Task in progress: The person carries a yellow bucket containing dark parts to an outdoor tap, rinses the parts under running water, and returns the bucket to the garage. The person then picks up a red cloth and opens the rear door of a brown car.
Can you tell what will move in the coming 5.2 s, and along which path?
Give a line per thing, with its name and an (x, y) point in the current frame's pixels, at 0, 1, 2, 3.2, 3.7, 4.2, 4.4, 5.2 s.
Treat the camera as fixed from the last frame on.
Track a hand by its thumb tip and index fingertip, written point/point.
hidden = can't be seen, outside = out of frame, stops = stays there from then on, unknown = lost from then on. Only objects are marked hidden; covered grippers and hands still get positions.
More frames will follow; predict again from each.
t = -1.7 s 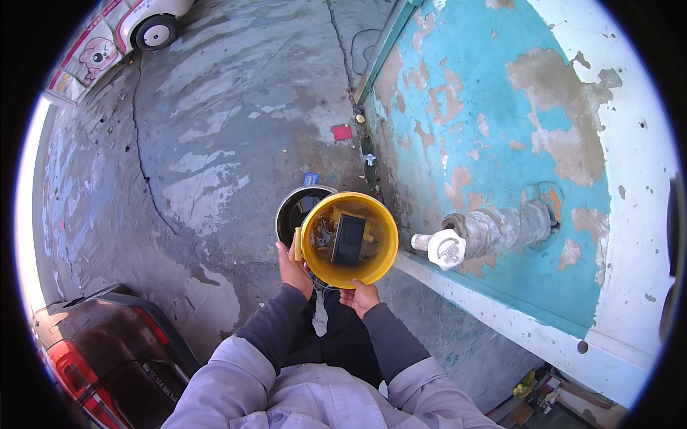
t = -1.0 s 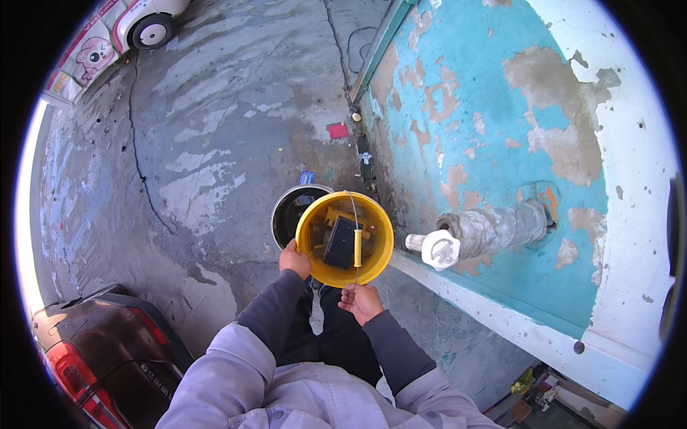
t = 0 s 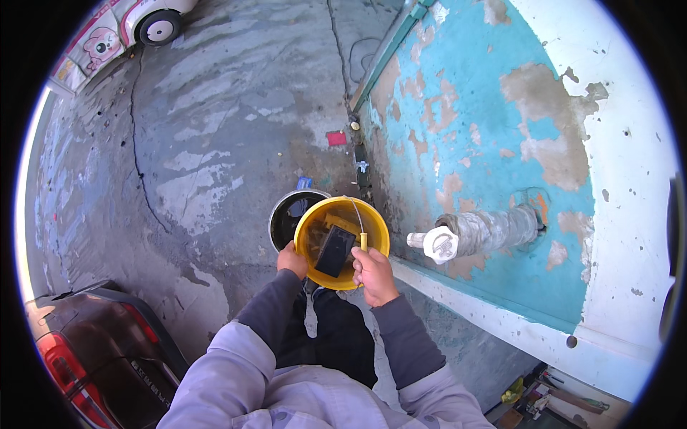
yellow bucket: (341, 242) (376, 370) outside outside outside outside outside outside
left hand: (301, 254)/(302, 245) (300, 293)/(297, 281) (423, 367)/(423, 364) outside outside outside outside outside
right hand: (356, 249)/(356, 257) (376, 388)/(374, 390) outside outside outside outside outside outside

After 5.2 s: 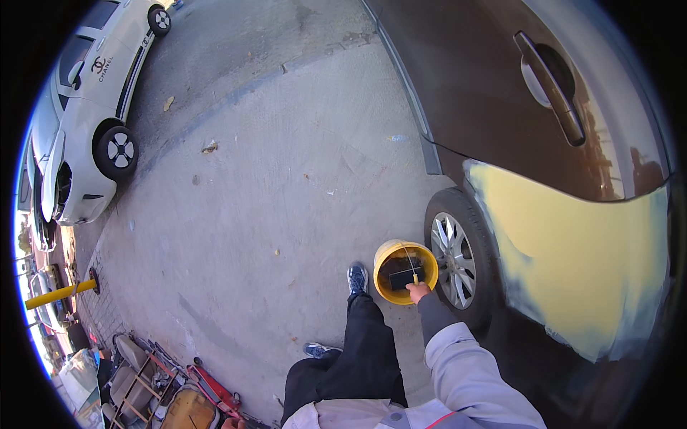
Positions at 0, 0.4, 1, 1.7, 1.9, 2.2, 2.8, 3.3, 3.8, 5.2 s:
yellow bucket: (405, 271) (394, 233) (391, 229) stops
left hand: (239, 420)/(236, 420) outside (250, 416)/(247, 415) (246, 389)/(244, 386) (251, 394)/(247, 389) (259, 393)/(253, 388) (404, 412)/(401, 405) (477, 401)/(479, 395) outside (545, 427)/(547, 421)
right hand: (407, 284)/(413, 288) (392, 245)/(400, 247) (368, 289)/(372, 289) (391, 361)/(398, 356) (403, 393)/(409, 389) (419, 411)/(417, 412) outside outside outside outside

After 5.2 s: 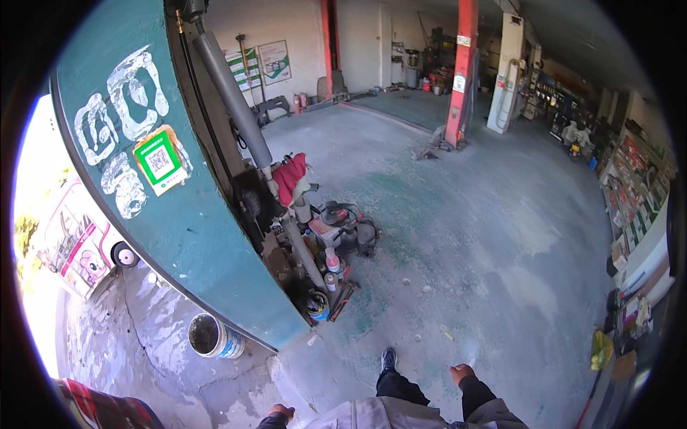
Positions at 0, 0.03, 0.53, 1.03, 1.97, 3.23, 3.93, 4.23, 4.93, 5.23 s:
red cloth: (288, 177) (288, 177) (288, 177) (284, 181) (364, 249) outside outside hidden hidden hidden
left hand: (292, 408)/(282, 412) (295, 403)/(284, 408) (320, 337)/(315, 344) (312, 297)/(307, 303) (375, 356)/(376, 360) outside unknown
right hand: (449, 370)/(453, 374) (446, 361)/(450, 364) (365, 234)/(368, 228) (295, 179)/(289, 169) (361, 230)/(360, 236) outside unknown

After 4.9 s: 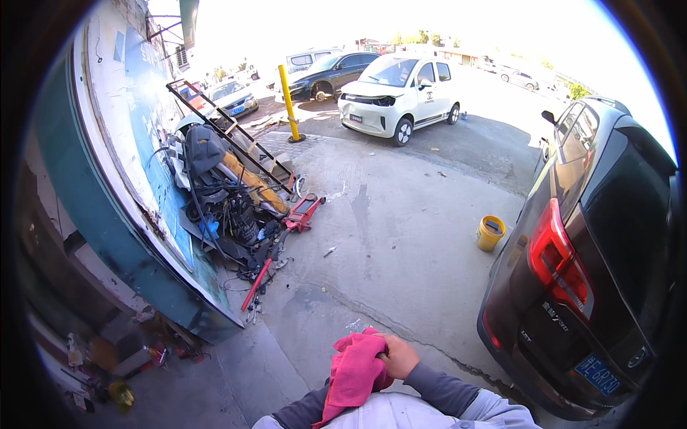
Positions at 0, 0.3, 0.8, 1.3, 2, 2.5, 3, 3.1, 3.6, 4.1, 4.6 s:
red cloth: (354, 371) (375, 316) (402, 258) (451, 223) (491, 226) stops
brown car's rear door: (556, 161) (556, 161) (556, 161) (556, 161) (556, 161) (556, 161) (556, 161) (556, 161) (557, 156) (546, 149) (528, 131)
left hand: (380, 361)/(387, 352) (404, 289)/(403, 277) (436, 217)/(443, 216) (429, 187)/(433, 194) (462, 160)/(463, 164) (469, 154)/(469, 158) (505, 160)/(505, 163) (512, 161)/(512, 163) (541, 167)/(546, 166) (524, 159)/(528, 156) (485, 118)/(487, 121)
right hand: (377, 352)/(374, 339) (392, 293)/(390, 288) (435, 241)/(435, 245) (472, 197)/(468, 200) (502, 204)/(501, 206) (501, 218)/(499, 222) (507, 209)/(505, 213) (506, 207)/(504, 210) (490, 193)/(486, 198) (491, 187)/(489, 193) (484, 193)/(481, 199)

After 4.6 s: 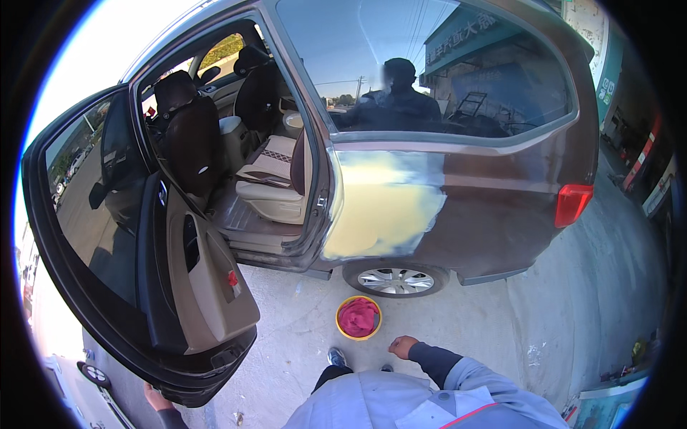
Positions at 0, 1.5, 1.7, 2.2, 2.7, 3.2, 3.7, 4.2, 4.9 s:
brown car's rear door: (156, 247) (132, 269) (132, 263) (124, 276) stops
left hand: (148, 377)/(150, 367) (90, 390)/(96, 401) (92, 382)/(94, 398) (313, 371)/(317, 363) (325, 379)/(322, 370) (308, 377)/(303, 370) (304, 374)/(302, 368) (306, 391)/(305, 384) outside
right hand: (386, 349)/(391, 350) (365, 353)/(371, 352) (365, 361)/(367, 357) (374, 371)/(375, 369) (392, 388)/(392, 386) (371, 378)/(372, 375) (361, 373)/(365, 369) (362, 373)/(366, 368) (361, 392)/(375, 386)

